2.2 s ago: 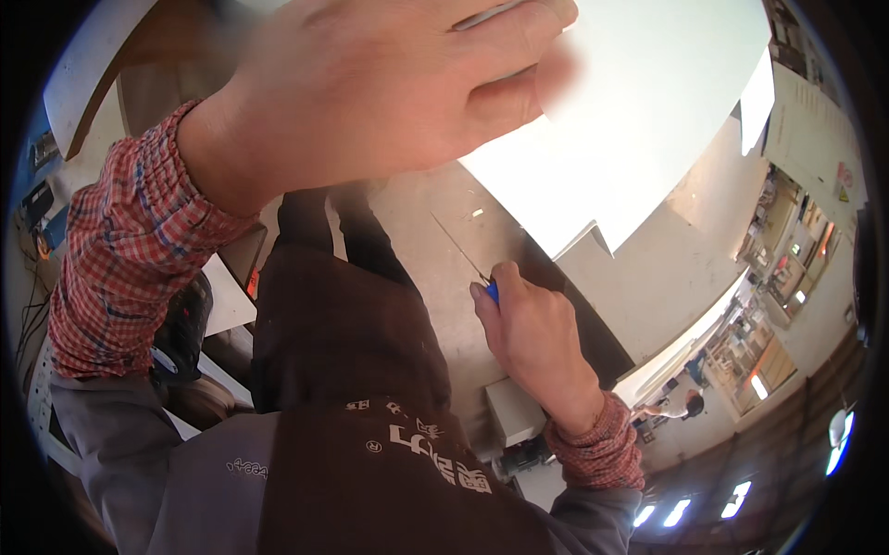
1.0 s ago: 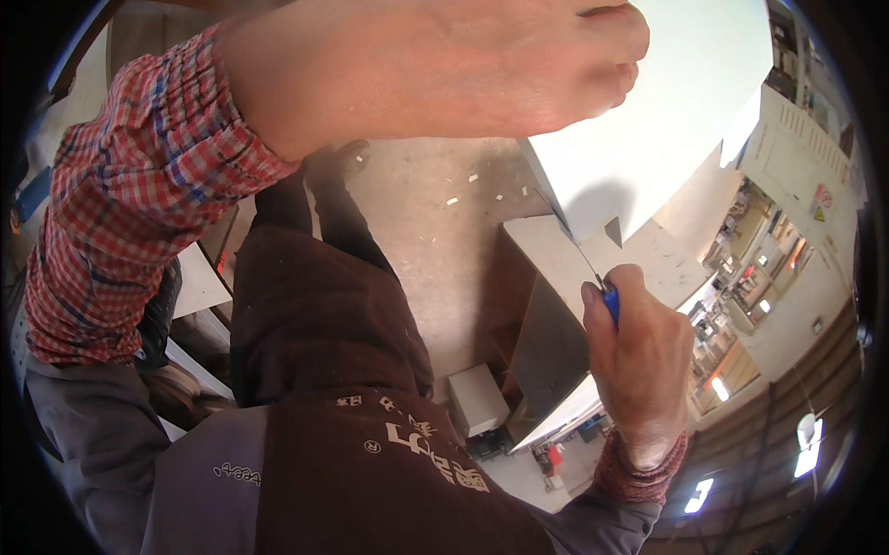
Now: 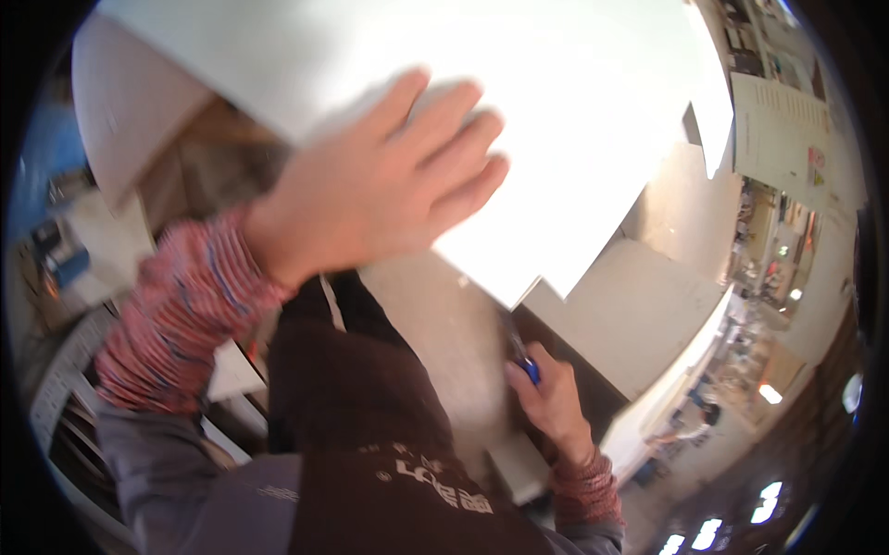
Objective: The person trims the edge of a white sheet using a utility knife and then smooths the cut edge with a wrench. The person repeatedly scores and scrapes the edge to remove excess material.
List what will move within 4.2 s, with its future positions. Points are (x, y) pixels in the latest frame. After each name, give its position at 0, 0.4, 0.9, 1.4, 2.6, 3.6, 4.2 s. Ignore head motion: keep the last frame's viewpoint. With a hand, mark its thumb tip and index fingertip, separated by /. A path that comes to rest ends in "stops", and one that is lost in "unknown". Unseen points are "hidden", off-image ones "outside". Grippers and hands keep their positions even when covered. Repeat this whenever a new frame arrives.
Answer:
white board with notched corner: (472, 62) outside outside (508, 71) (487, 80) (470, 80) (473, 78)
blue utility knife: (526, 362) (538, 271) (593, 222) (607, 270) (545, 286) (555, 276) (564, 260)
left hand: (454, 176)/(494, 152) (387, 160)/(432, 140) (414, 206)/(482, 156) (651, 106)/(651, 94) (660, 88)/(634, 56) (672, 91)/(650, 71) (673, 93)/(649, 73)
right hand: (510, 368)/(522, 365) (542, 248)/(523, 246) (588, 195)/(570, 197) (618, 260)/(590, 251) (530, 299)/(572, 261) (546, 292)/(582, 254) (557, 278)/(591, 239)

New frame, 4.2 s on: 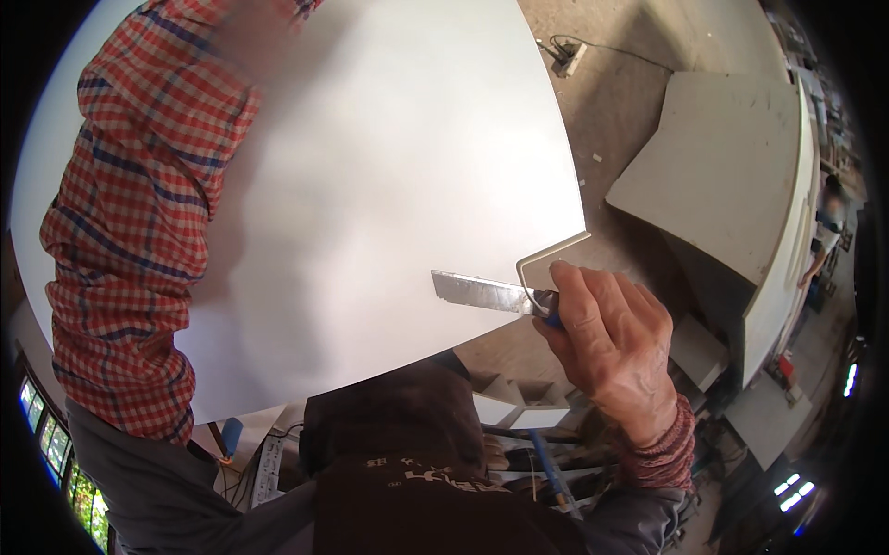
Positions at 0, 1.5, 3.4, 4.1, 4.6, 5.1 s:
white board with notched corner: (306, 194) (306, 187) (307, 187) (311, 171) (311, 171) (303, 161)
blue utility knife: (539, 304) (552, 298) (534, 295) (539, 290) (541, 266) (538, 317)
right hand: (550, 316)/(560, 266) (554, 319)/(578, 271) (541, 320)/(567, 270) (538, 312)/(573, 263) (550, 292)/(592, 252) (537, 342)/(569, 291)

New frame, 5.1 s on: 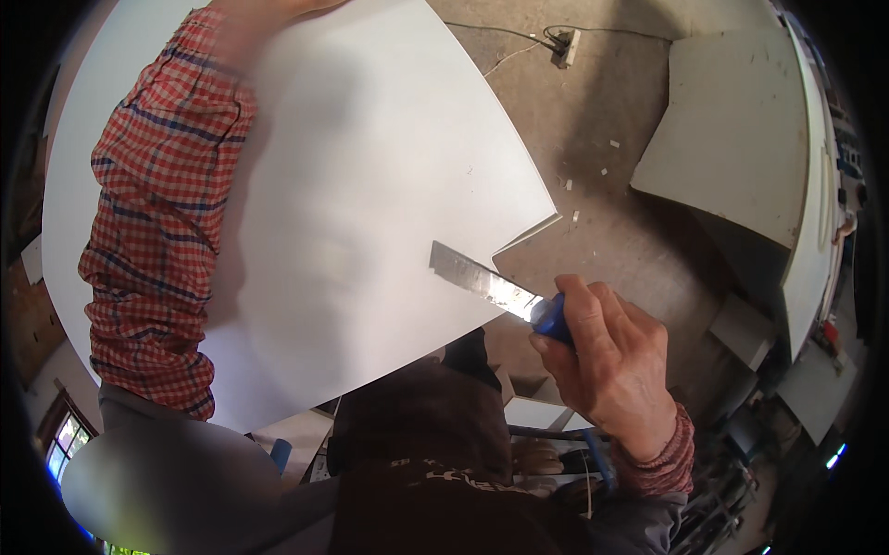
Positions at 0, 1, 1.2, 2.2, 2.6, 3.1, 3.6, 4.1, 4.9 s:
white board with notched corner: (299, 194) (298, 185) (299, 177) (286, 160) (283, 154) (271, 154) (269, 159) (279, 153) (282, 148)
blue utility knife: (539, 311) (542, 282) (534, 265) (549, 264) (544, 234) (583, 222) (522, 288) (525, 271) (532, 238)
right hand: (543, 336)/(565, 280) (537, 309)/(571, 265) (534, 302)/(569, 257) (539, 291)/(574, 261) (556, 264)/(591, 246) (580, 202)/(542, 185) (507, 317)/(544, 271) (513, 296)/(556, 265) (522, 269)/(565, 242)

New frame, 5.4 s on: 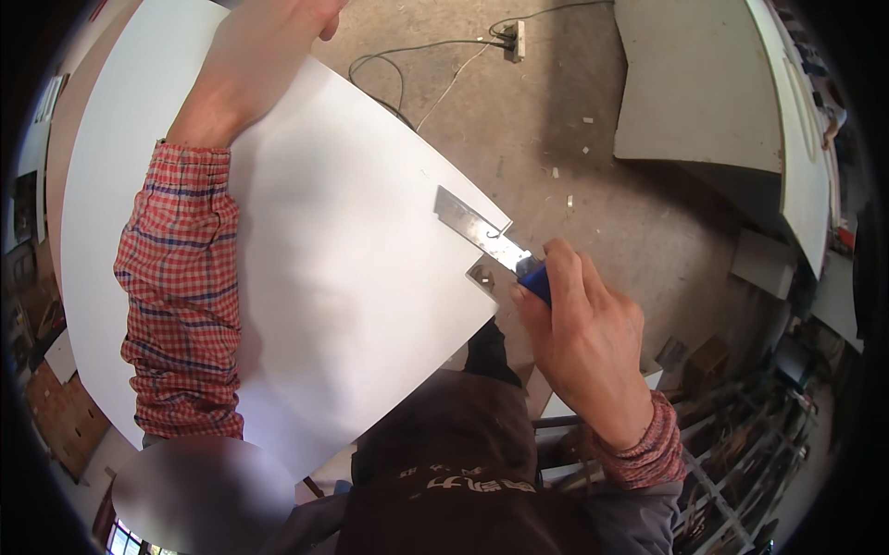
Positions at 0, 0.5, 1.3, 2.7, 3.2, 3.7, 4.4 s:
blue utility knife: (525, 268) (525, 252) (535, 265) (495, 293) (583, 215) (538, 270) (539, 270)
right hand: (516, 290)/(548, 262) (521, 282)/(551, 254) (522, 285)/(557, 262) (499, 316)/(523, 274) (563, 241)/(583, 224) (531, 292)/(550, 288) (532, 293)/(550, 292)

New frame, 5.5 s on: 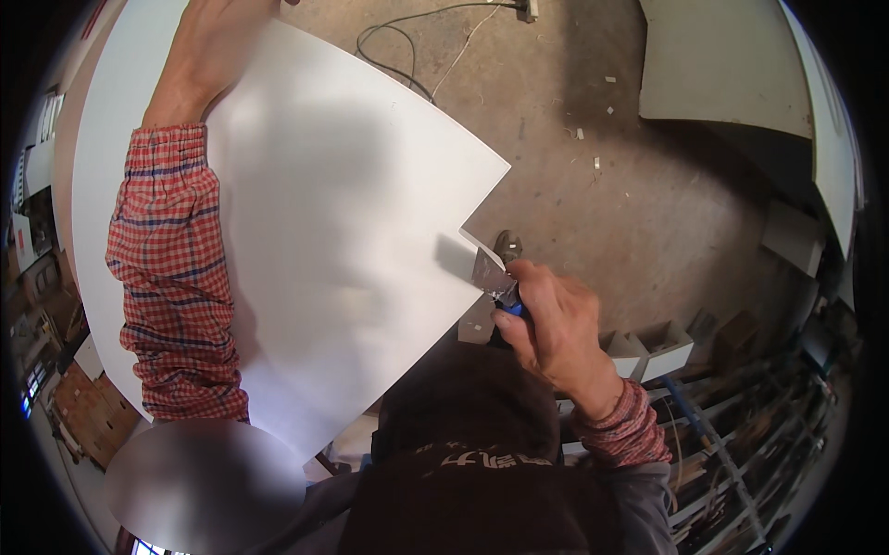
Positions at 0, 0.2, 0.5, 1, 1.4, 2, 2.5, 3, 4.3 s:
white board with notched corner: (271, 201) (272, 199) (278, 207) (278, 216) (276, 213) (298, 223) (297, 198) (263, 218) (283, 218)
blue utility knife: (503, 290) (562, 275) (560, 237) (485, 239) (592, 153) (496, 228) (615, 289) (106, 188) (116, 263)
left hand: outside/(277, 3) outside/(277, 2) outside outside/(275, 1) outside outside/(269, 2) outside (524, 332)/(550, 284) (294, 163)/(287, 135)
right hand: (493, 310)/(511, 272) (540, 270)/(545, 265) (528, 253)/(534, 239) (488, 241)/(491, 224) (565, 169)/(567, 168) (507, 234)/(503, 216) (604, 277)/(593, 270) (97, 170)/(118, 169) (149, 5)/(152, 7)

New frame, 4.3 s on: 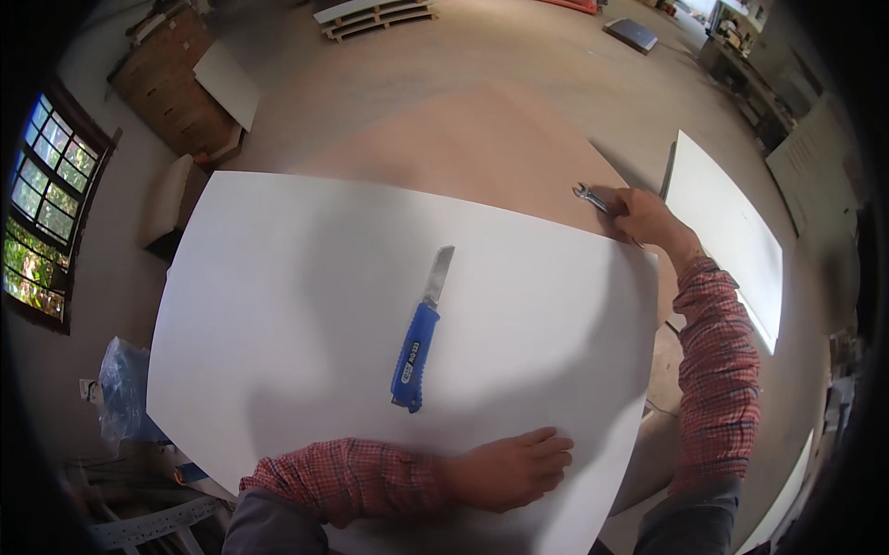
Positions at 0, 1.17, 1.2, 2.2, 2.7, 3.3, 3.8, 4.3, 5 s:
white board with notched corner: (403, 354) (403, 354) (403, 354) (393, 341) (396, 335) (401, 328) (403, 325) (408, 322) (412, 321)
metal wrench: (600, 203) outside outside outside outside outside outside outside outside
left hand: (542, 492)/(552, 476) outside/(576, 532) outside/(575, 532) outside/(560, 542) outside/(557, 546) outside/(557, 549) outside/(558, 550) outside/(567, 546) outside/(576, 544)
right hand: (622, 219)/(616, 216) outside/(519, 545) outside/(516, 543) outside/(529, 537) outside/(531, 535) outside/(547, 537) outside/(520, 541) outside/(545, 554) outside/(542, 551)

